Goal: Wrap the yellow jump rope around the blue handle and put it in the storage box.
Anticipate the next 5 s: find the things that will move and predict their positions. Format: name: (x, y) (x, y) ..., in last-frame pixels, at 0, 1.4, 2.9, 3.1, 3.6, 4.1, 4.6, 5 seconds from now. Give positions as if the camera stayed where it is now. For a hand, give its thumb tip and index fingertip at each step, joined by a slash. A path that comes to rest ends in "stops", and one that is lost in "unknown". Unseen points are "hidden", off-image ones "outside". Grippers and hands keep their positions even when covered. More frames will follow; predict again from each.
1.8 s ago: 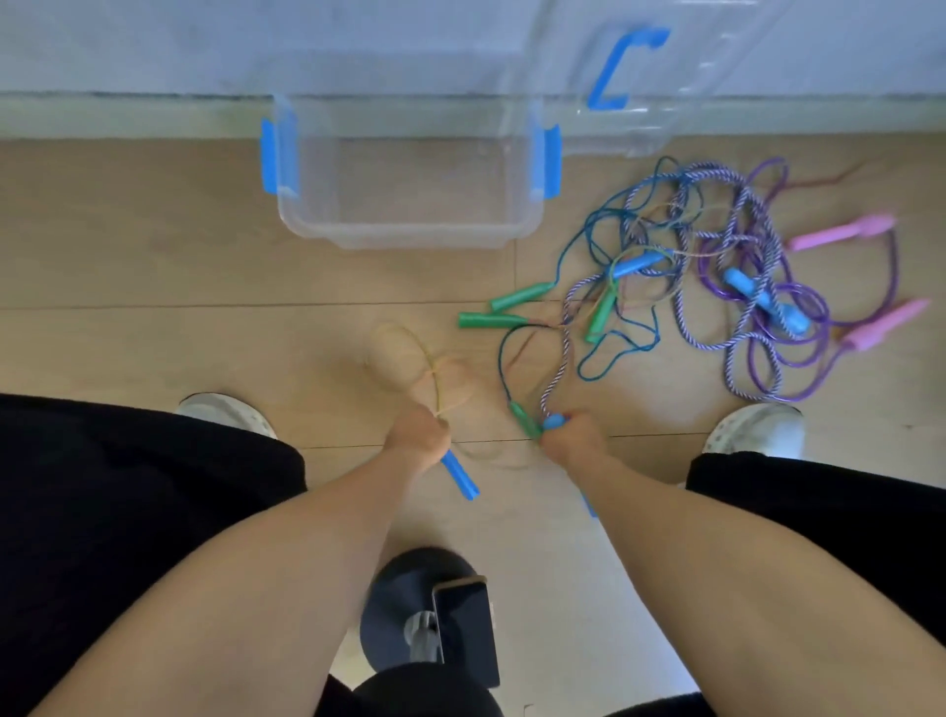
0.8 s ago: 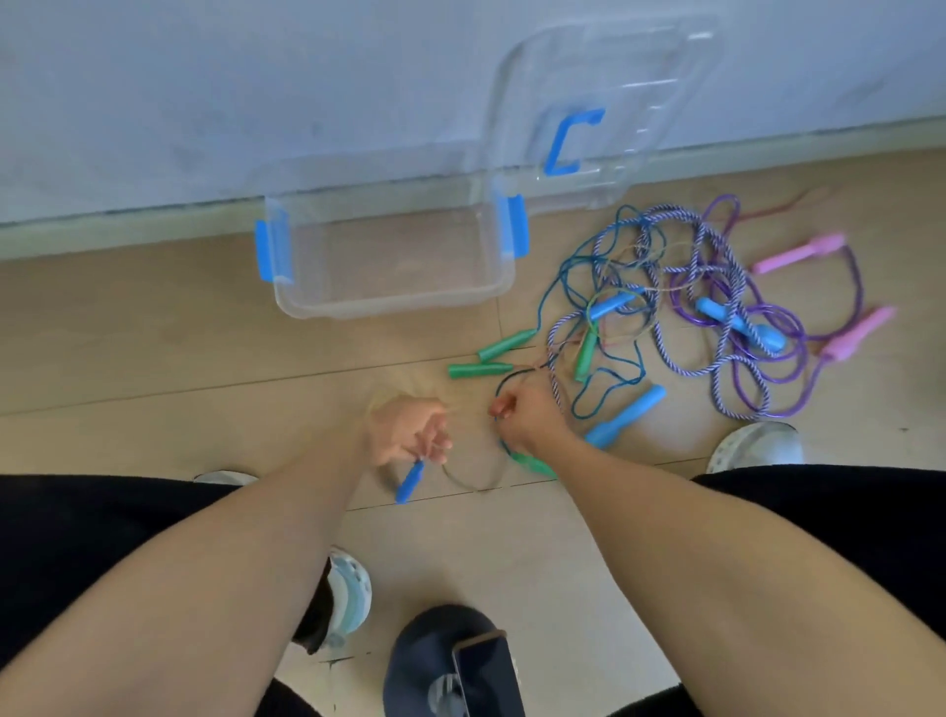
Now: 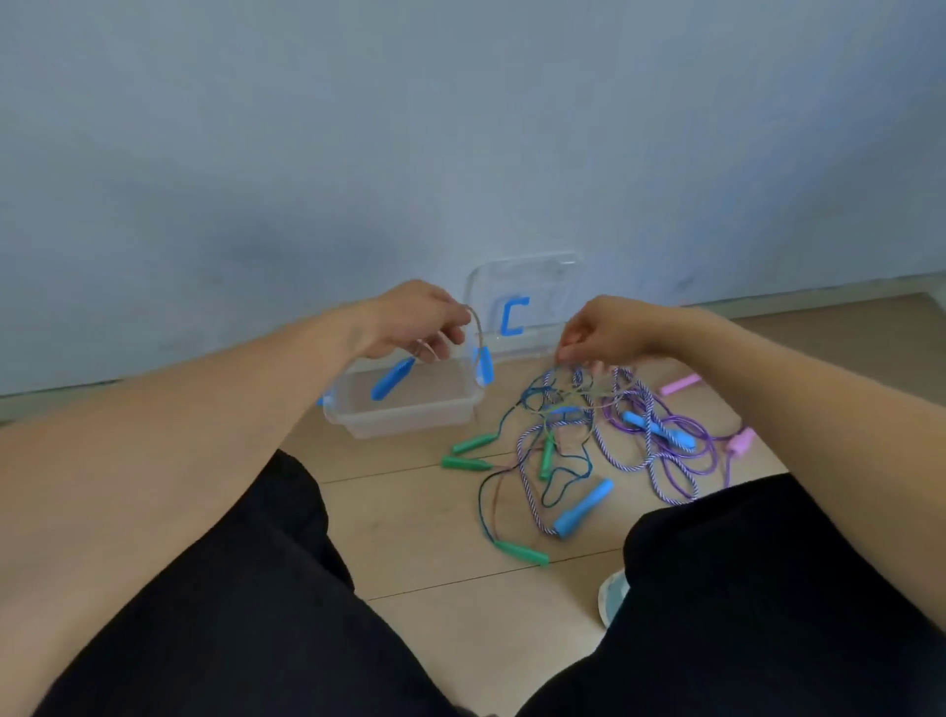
yellow jump rope with blue handles: (402, 370) (433, 338) (458, 374) (481, 332) (456, 324) (457, 357) (487, 338) (452, 310)
left hand: (462, 322)/(465, 327) (419, 317)/(415, 330) (458, 312)/(455, 328) (427, 293)/(426, 304) (424, 322)/(433, 328) (485, 291)/(494, 290) (500, 257)/(507, 259) (492, 219)/(500, 234)
right hand: (559, 357)/(563, 365) (565, 432)/(571, 426) (493, 397)/(506, 404) (528, 326)/(537, 333) (532, 244)/(532, 285) (461, 306)/(466, 329) (489, 284)/(511, 291) (522, 304)/(539, 332)

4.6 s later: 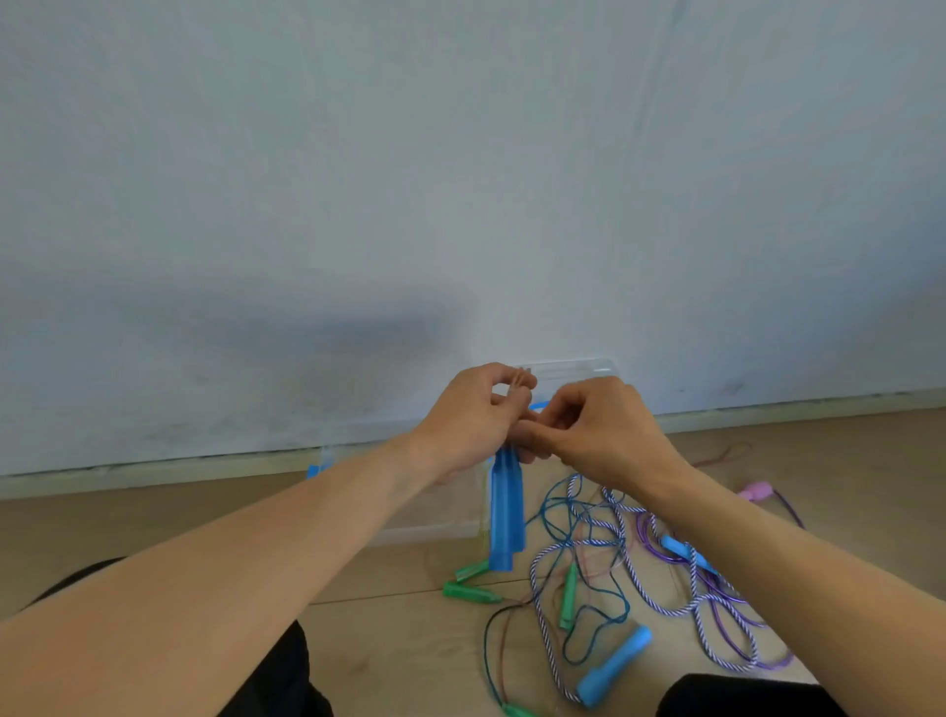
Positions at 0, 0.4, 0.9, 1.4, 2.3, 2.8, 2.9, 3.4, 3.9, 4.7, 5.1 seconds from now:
yellow jump rope with blue handles: (507, 495) (466, 455) (431, 452) (432, 459) (506, 510) (543, 436) (544, 435) (535, 434) (539, 402) (514, 441) (513, 512)
left hand: (528, 389)/(536, 388) (520, 352)/(529, 375) (465, 366)/(484, 373) (478, 374)/(495, 385) (556, 487)/(542, 505) (575, 444)/(545, 476) (573, 453)/(549, 483) (562, 435)/(556, 466) (569, 396)/(551, 434) (506, 461)/(481, 472) (537, 558)/(492, 525)
right hand: (512, 427)/(541, 436) (553, 442)/(573, 481) (776, 304)/(743, 338) (705, 393)/(706, 399) (567, 411)/(595, 435) (577, 377)/(569, 381) (574, 382)/(566, 394) (570, 400)/(571, 405) (595, 366)/(574, 365) (524, 448)/(543, 466) (513, 531)/(531, 489)

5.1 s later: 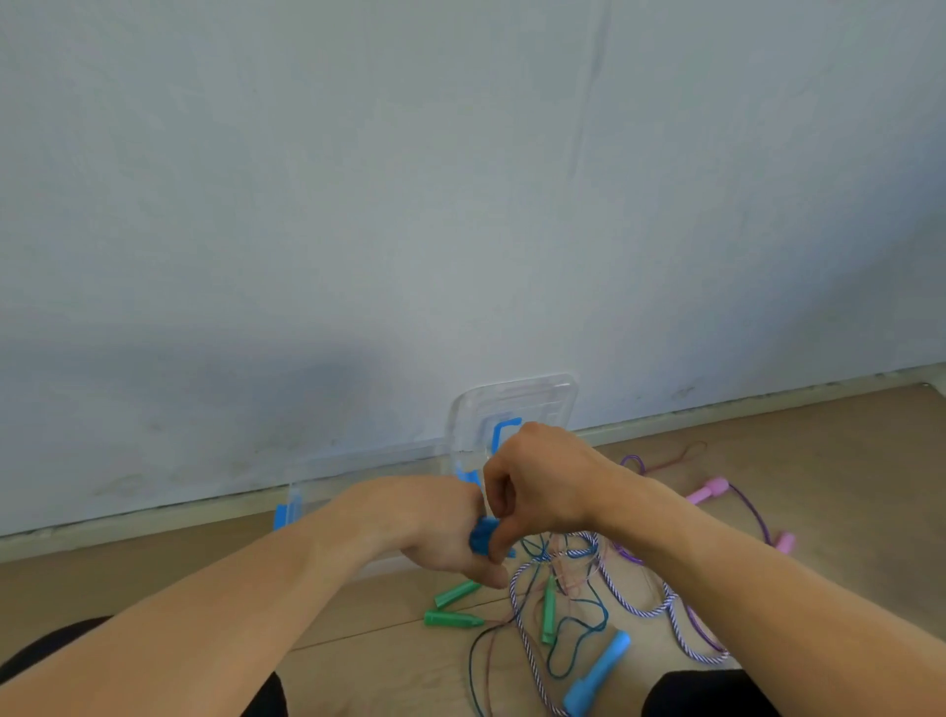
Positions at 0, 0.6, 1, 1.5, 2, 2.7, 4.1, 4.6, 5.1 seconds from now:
yellow jump rope with blue handles: (485, 534) (489, 401) (473, 397) (491, 460) (526, 493) (468, 372) (515, 504) (496, 420) (485, 414)
left hand: (511, 576)/(466, 548) (528, 382)/(490, 440) (503, 392)/(475, 447) (494, 445)/(455, 499) (550, 441)/(499, 511) (474, 338)/(473, 412) (546, 519)/(465, 527) (511, 379)/(493, 463) (487, 358)/(488, 459)
right hand: (485, 553)/(500, 510) (518, 390)/(508, 409) (505, 406)/(499, 440) (498, 467)/(519, 490) (514, 442)/(522, 452) (499, 378)/(485, 382) (513, 402)/(520, 415) (535, 392)/(495, 372) (517, 384)/(472, 375)

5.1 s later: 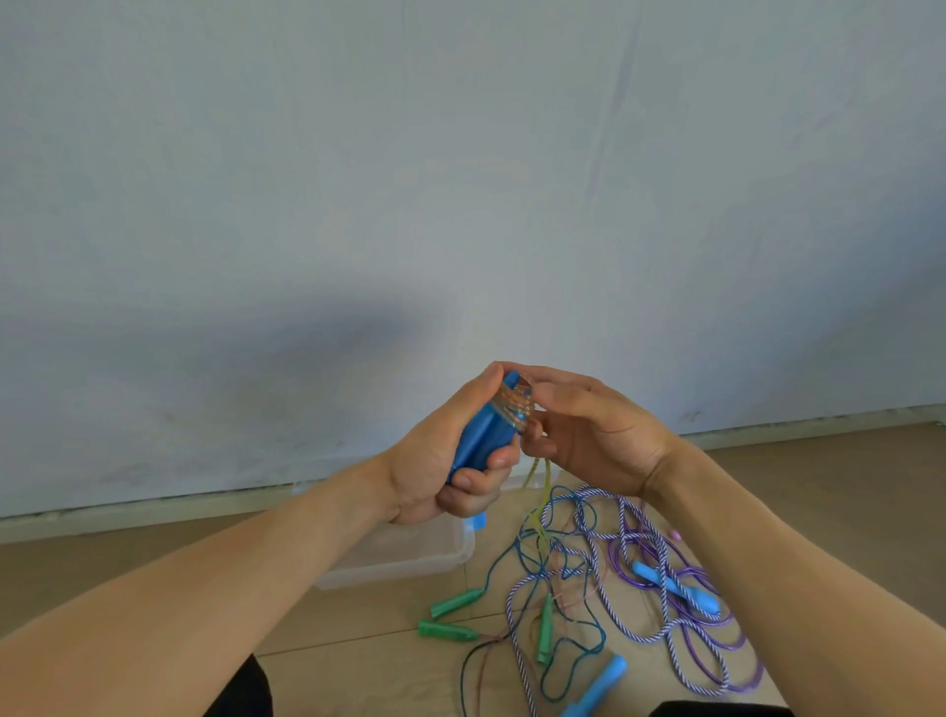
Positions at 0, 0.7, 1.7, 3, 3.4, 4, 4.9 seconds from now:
yellow jump rope with blue handles: (495, 421) (495, 407) (481, 420) (495, 504) (529, 503) (470, 403) (510, 536)
left hand: (501, 366)/(496, 465) (502, 356)/(495, 444) (496, 371)/(483, 453) (507, 467)/(479, 537) (551, 420)/(537, 562) (466, 351)/(492, 397) (530, 431)/(505, 561)
right hand: (529, 393)/(484, 383) (519, 371)/(483, 383) (516, 391)/(484, 400) (501, 472)/(514, 482) (520, 447)/(523, 450) (508, 429)/(497, 453) (505, 477)/(509, 470)

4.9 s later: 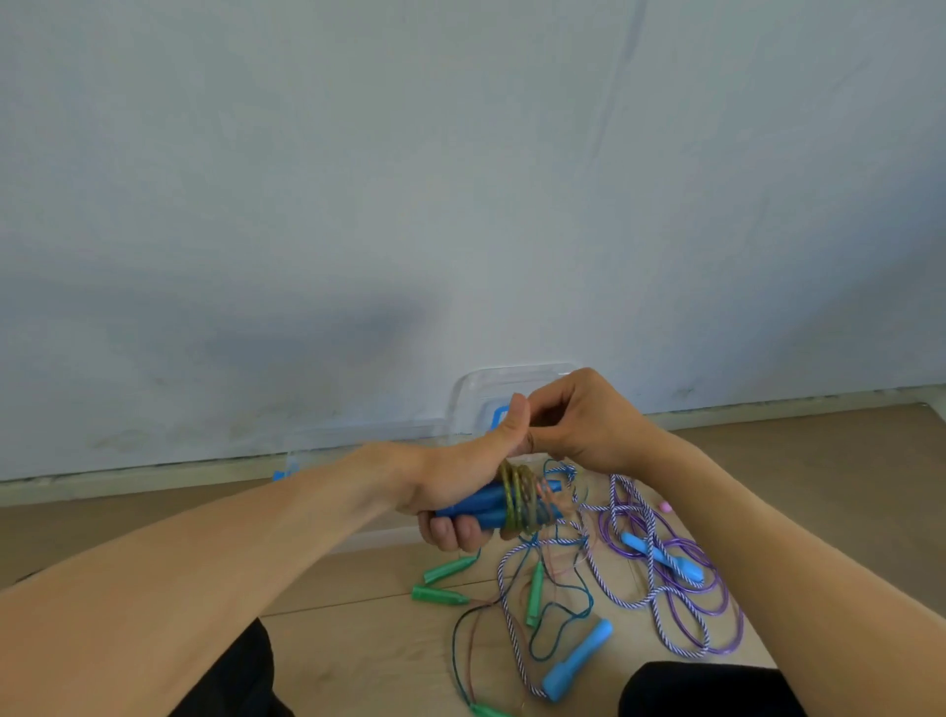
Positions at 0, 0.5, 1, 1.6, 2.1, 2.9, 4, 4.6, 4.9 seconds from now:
yellow jump rope with blue handles: (506, 500) (482, 398) (463, 403) (489, 515) (501, 478) (534, 481) (488, 478) (511, 502) (514, 475)
left hand: (528, 396)/(500, 524) (498, 348)/(511, 424) (469, 344)/(475, 417) (519, 404)/(487, 531) (503, 520)/(469, 512) (534, 511)/(495, 497) (457, 473)/(454, 463) (504, 515)/(494, 484) (490, 465)/(488, 458)
right hand: (501, 442)/(505, 436) (517, 407)/(507, 405) (499, 438)/(526, 453) (498, 512)/(515, 471) (502, 465)/(504, 454) (528, 446)/(536, 454) (498, 454)/(511, 487) (495, 464)/(511, 489) (496, 452)/(540, 453)

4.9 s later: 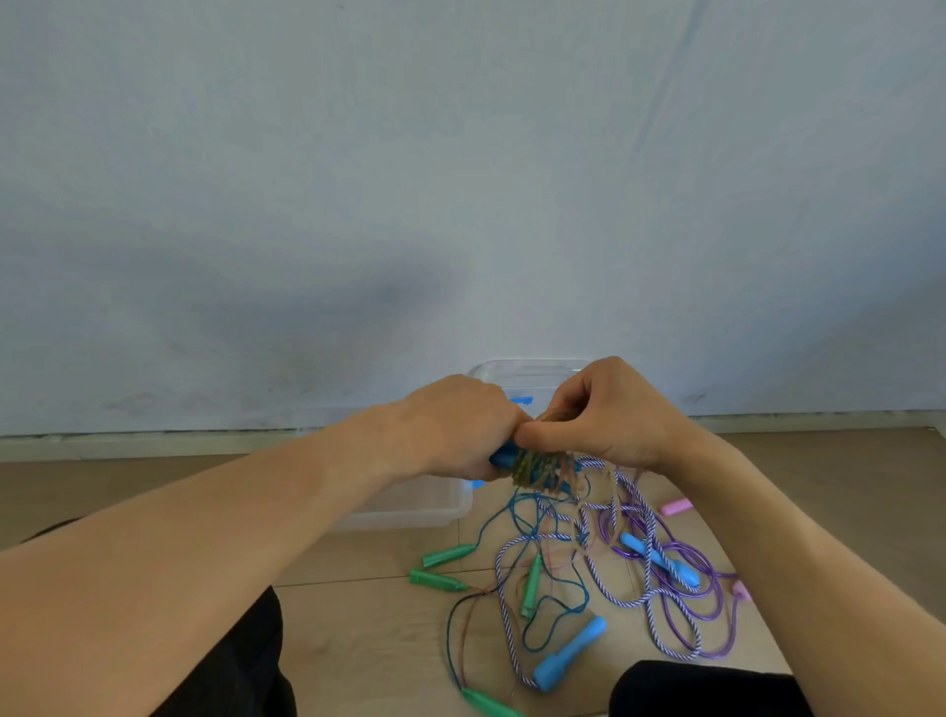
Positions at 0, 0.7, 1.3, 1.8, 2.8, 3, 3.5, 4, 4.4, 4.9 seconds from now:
yellow jump rope with blue handles: (532, 466) (514, 349) (500, 404) (564, 476) (555, 396) (540, 398) (514, 368) (538, 378) (532, 388) (520, 389)
left hand: (507, 455)/(506, 448) (527, 402)/(511, 381) (485, 434)/(463, 399) (578, 518)/(522, 475) (546, 341)/(525, 429) (527, 355)/(545, 430) (497, 337)/(499, 384) (544, 342)/(532, 387) (567, 379)/(530, 369) (573, 387)/(569, 378)
right hand: (517, 441)/(560, 446) (534, 374)/(530, 404) (516, 421)/(526, 449) (545, 438)/(571, 431) (580, 381)/(594, 434) (562, 416)/(575, 463) (566, 408)/(556, 427) (569, 378)/(565, 375) (569, 377)/(566, 378) (566, 387)/(556, 375)

